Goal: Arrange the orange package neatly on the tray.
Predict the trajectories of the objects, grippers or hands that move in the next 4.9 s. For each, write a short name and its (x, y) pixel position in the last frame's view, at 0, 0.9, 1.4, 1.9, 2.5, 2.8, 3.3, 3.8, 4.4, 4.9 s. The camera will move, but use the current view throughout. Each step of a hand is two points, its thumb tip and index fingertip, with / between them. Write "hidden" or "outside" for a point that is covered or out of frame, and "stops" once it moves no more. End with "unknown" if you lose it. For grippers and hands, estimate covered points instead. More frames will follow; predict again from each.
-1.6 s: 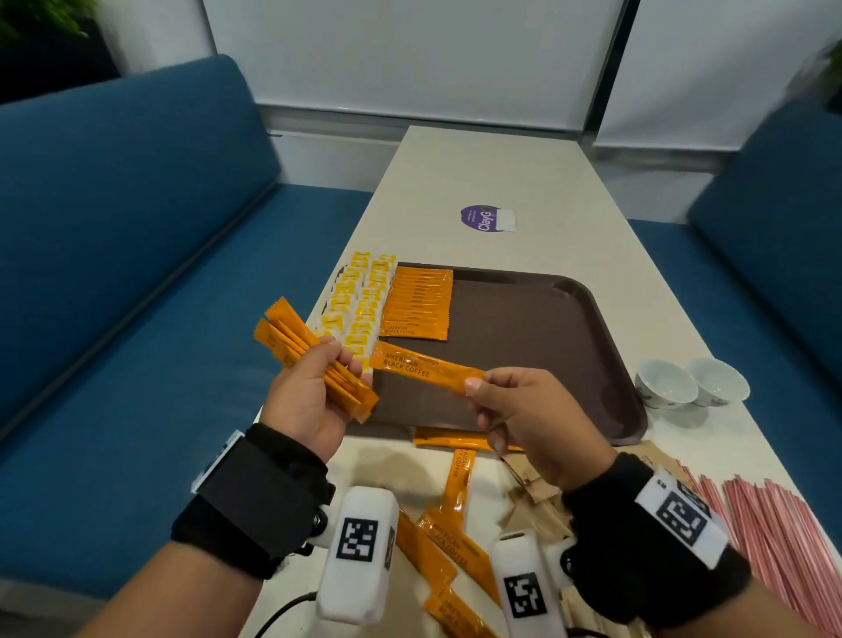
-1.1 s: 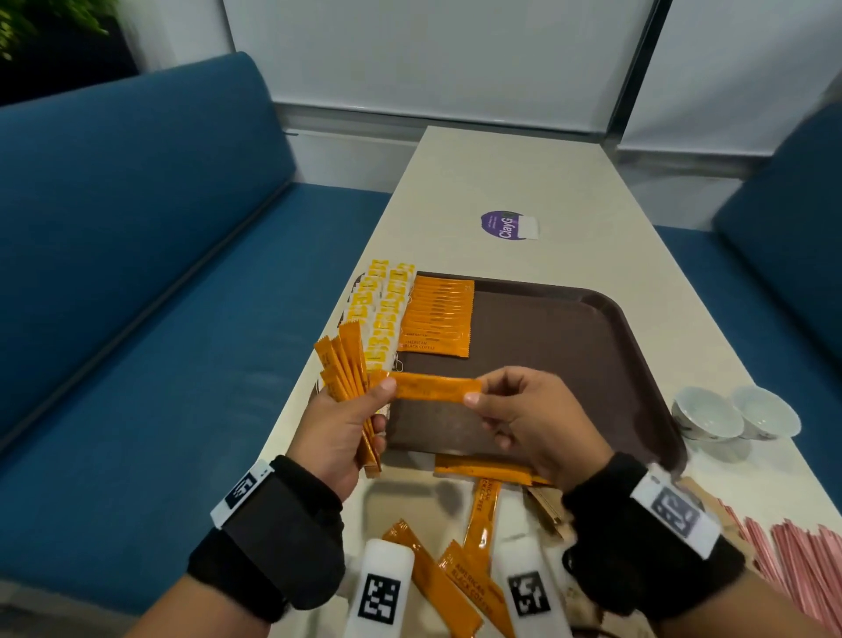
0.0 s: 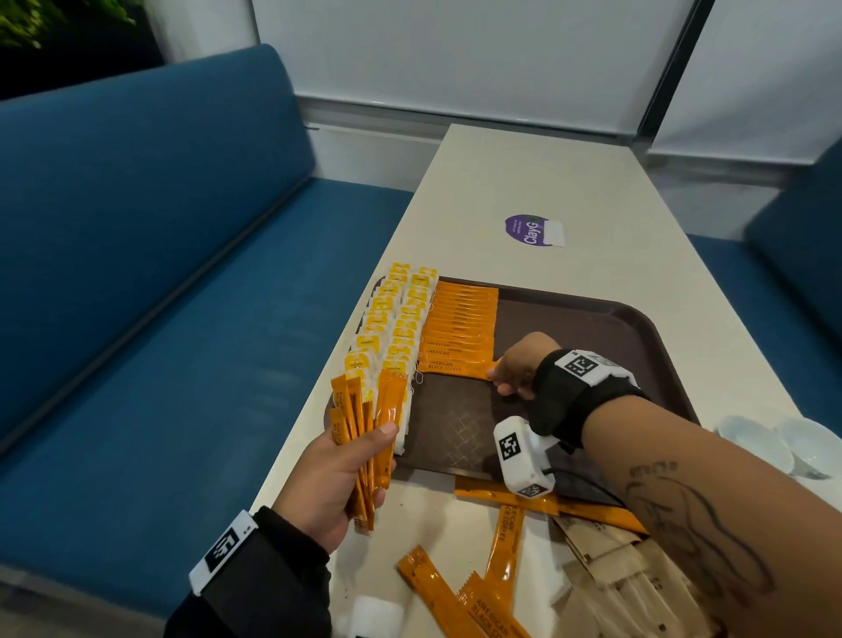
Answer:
bunch of orange sachets: (360, 445) (368, 452) (415, 481) (402, 456) (386, 449) (349, 447) (345, 457) (367, 470) (406, 466) (398, 463)
orange coffee sachet: (388, 424) (411, 432) (475, 476) (455, 448) (438, 477) (466, 367) (455, 370) (456, 377) (456, 377) hidden
left hand: (389, 416)/(382, 405) (410, 439)/(399, 425) (464, 459)/(472, 457) (450, 447)/(445, 444) (433, 465)/(431, 455) (382, 406)/(387, 415) (376, 419)/(383, 420) (394, 426)/(419, 430) (437, 443)/(448, 413) (426, 446)/(442, 425)
right hand: (492, 373)/(495, 378) (466, 347)/(477, 358) (503, 433)/(497, 429) (459, 497)/(463, 467) (457, 459)/(434, 436) (504, 366)/(501, 365) (465, 363)/(481, 371) (484, 369)/(495, 361) (430, 521)/(448, 504) (453, 455)/(446, 451)

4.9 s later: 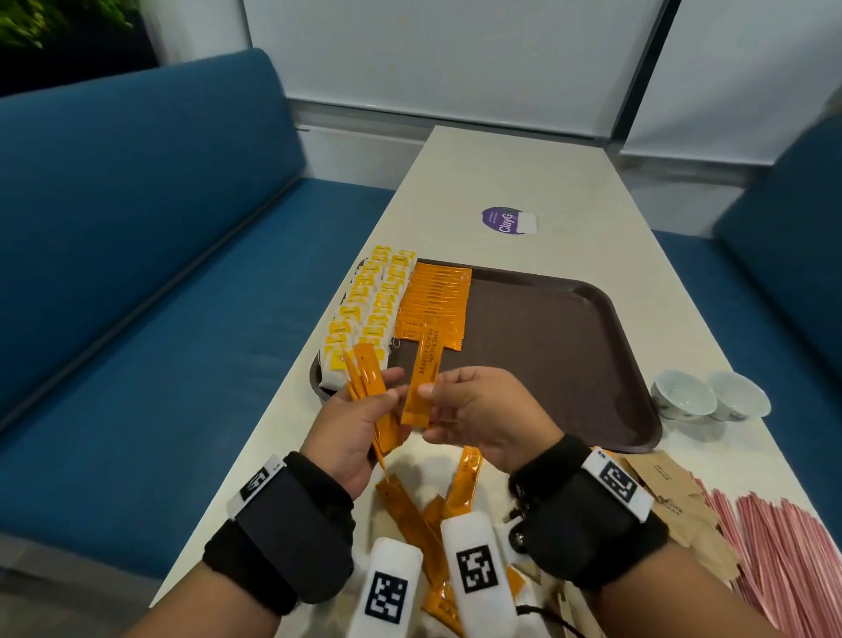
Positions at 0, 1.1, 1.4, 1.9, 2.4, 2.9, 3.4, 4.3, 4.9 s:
bunch of orange sachets: (372, 400) (342, 406) (339, 406) (340, 410) (365, 421) (344, 425) (343, 427) (351, 419) (351, 423)
orange coffee sachet: (424, 376) (438, 339) (422, 340) (421, 339) (426, 347) (425, 346) (423, 344) (421, 334) (419, 333)
left hand: (396, 386)/(410, 368) (360, 378)/(372, 372) (356, 379)/(370, 373) (354, 383)/(372, 377) (379, 392)/(399, 390) (357, 397)/(380, 393) (357, 397)/(379, 394) (364, 391)/(383, 387) (364, 394)/(383, 392)
right hand: (418, 388)/(414, 390) (473, 349)/(472, 351) (454, 348)/(458, 350) (454, 346)/(462, 348) (475, 347)/(471, 345) (437, 347)/(465, 329) (435, 346)/(461, 333) (455, 350)/(463, 347) (447, 345)/(460, 340)

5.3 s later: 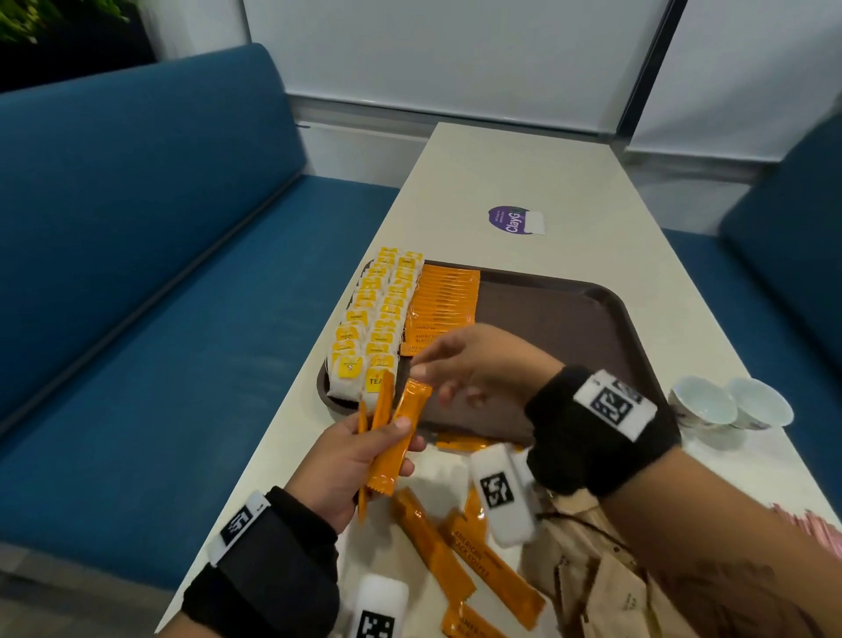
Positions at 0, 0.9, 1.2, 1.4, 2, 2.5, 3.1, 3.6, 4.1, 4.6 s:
bunch of orange sachets: (372, 437) (370, 410) (375, 414) (360, 422) (336, 429) (334, 437) (323, 441) (311, 446) (355, 450) (397, 441)
orange coffee sachet: (400, 435) (432, 399) (409, 387) (454, 333) (444, 352) (438, 354) (434, 350) (433, 350) stops
left hand: (407, 415)/(414, 415) (418, 427)/(409, 408) (419, 414)/(416, 412) (393, 406)/(398, 412) (368, 407)/(372, 414) (363, 411)/(367, 417) (352, 418)/(354, 423) (342, 421)/(344, 427) (386, 409)/(401, 432) (439, 437)/(444, 448)
right hand: (409, 372)/(410, 368) (443, 408)/(457, 391) (409, 399)/(415, 404) (459, 329)/(459, 331) (462, 347)/(467, 346) (459, 344)/(470, 320) (457, 358)/(468, 336) (446, 352)/(474, 317) (416, 351)/(415, 333) (457, 416)/(460, 400)

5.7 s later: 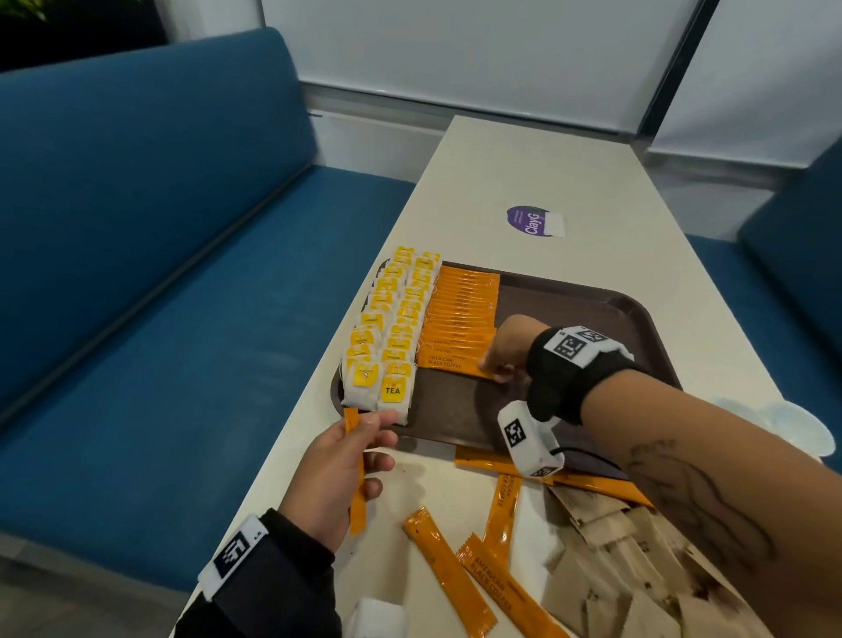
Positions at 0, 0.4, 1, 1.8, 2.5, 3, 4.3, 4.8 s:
bunch of orange sachets: (355, 471) (352, 468) (379, 445) (453, 551) (446, 451) hidden (479, 458) (542, 471)
orange coffee sachet: (449, 572) (449, 572) (449, 572) (458, 557) hidden hidden hidden hidden
orange coffee sachet: (509, 589) (509, 589) (509, 589) (490, 579) (520, 556) (491, 621) hidden hidden
orange coffee sachet: (501, 518) (501, 518) (501, 518) (501, 518) (501, 518) (525, 493) hidden hidden
orange coffee sachet: (493, 462) (493, 462) (493, 462) (493, 462) (493, 462) (493, 462) (493, 462) (538, 474)
left hand: (377, 409)/(400, 412) (375, 410)/(396, 412) (413, 449)/(425, 441) (457, 570)/(442, 534) (463, 456)/(451, 468) (495, 503)/(484, 467) (518, 452)/(506, 467) (517, 473)/(520, 470)
right hand: (481, 366)/(491, 369) (474, 363)/(481, 366) (470, 359)/(483, 348) (515, 574)/(510, 565) (548, 551)/(544, 540) outside/(511, 615) (479, 539)/(476, 503) (645, 497)/(616, 480)

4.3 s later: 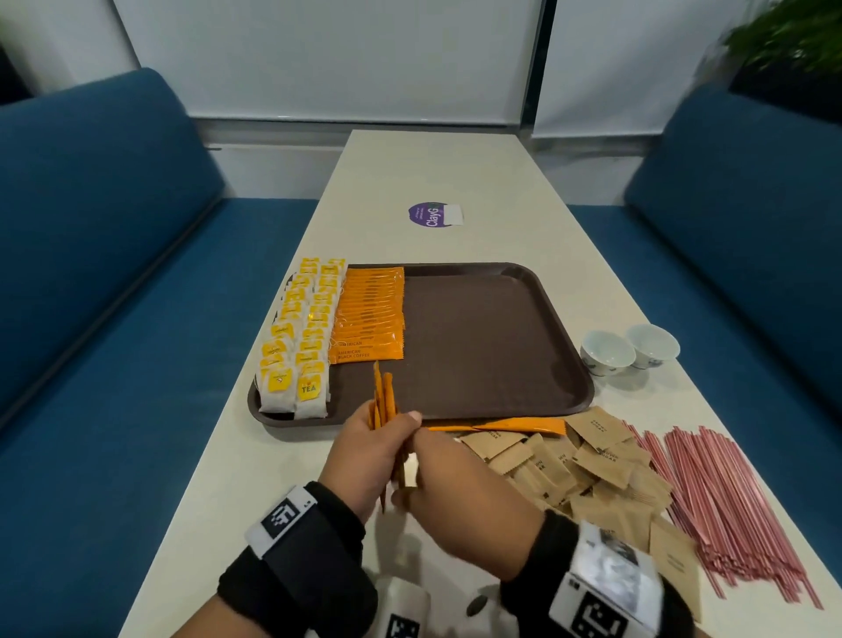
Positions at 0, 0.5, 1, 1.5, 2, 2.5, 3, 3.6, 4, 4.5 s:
bunch of orange sachets: (383, 424) (450, 425) (452, 442) (420, 422) (314, 418) (283, 430) (290, 439) (344, 437) (302, 435) (288, 448)
orange coffee sachet: (522, 425) (505, 427) (507, 436) (492, 389) (406, 361) (368, 359) (371, 363) (359, 356) (359, 356) hidden
orange coffee sachet: hidden hidden hidden hidden (331, 410) (298, 421) (322, 414) (382, 446) (387, 367) (367, 366)
left hand: (417, 410)/(406, 424) (428, 432)/(432, 429) (432, 454)/(425, 439) (400, 437)/(395, 438) (330, 421)/(326, 427) (299, 426)/(297, 436) (320, 418)/(322, 426) (387, 456)/(376, 441) (330, 389)/(338, 402) (305, 408)/(322, 403)
right hand: (396, 494)/(394, 466) (533, 424)/(513, 417) (528, 423)/(513, 415) (508, 400)/(506, 403) (427, 348)/(422, 342) (391, 348)/(392, 348) (390, 354)/(401, 352) (397, 426)/(384, 403) (415, 364)/(416, 359) (381, 360)/(395, 358)

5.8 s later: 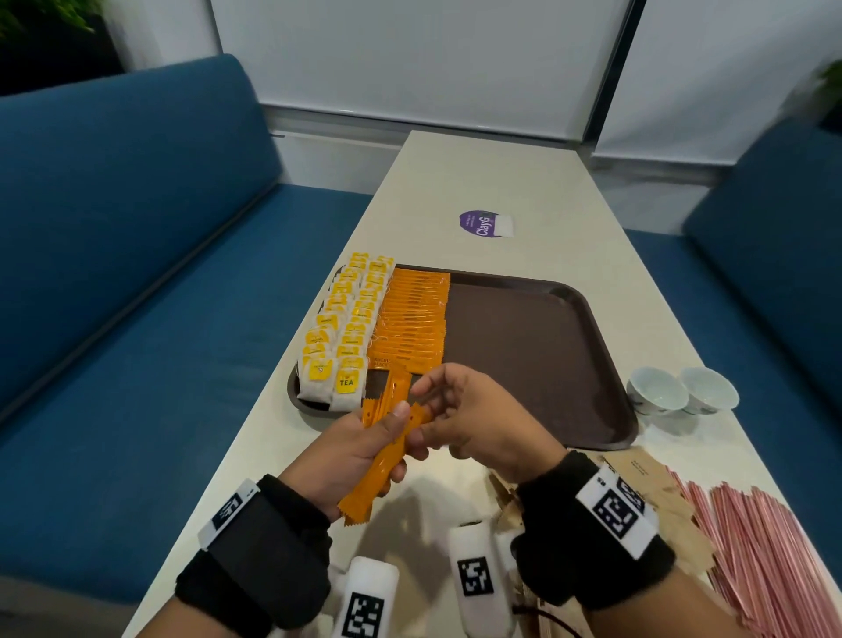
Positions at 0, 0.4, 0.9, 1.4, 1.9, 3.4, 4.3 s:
bunch of orange sachets: (379, 447) (357, 450) (331, 415) (309, 433) (299, 444) (377, 454) (365, 417)
orange coffee sachet: hidden (407, 441) (389, 407) (420, 338) (409, 373) (402, 371) (402, 371)
orange coffee sachet: hidden hidden hidden hidden hidden (430, 428) (435, 373)
left hand: (407, 400)/(427, 428) (404, 428)/(398, 428) (376, 405)/(358, 399) (329, 383)/(343, 396) (311, 403)/(332, 407) (418, 432)/(419, 433) (396, 404)/(396, 413)
right hand: (409, 437)/(412, 398) (441, 415)/(445, 407) (392, 423)/(406, 407) (433, 361)/(431, 359) (433, 373)/(438, 374) (461, 417)/(466, 407) (430, 381)/(432, 380)

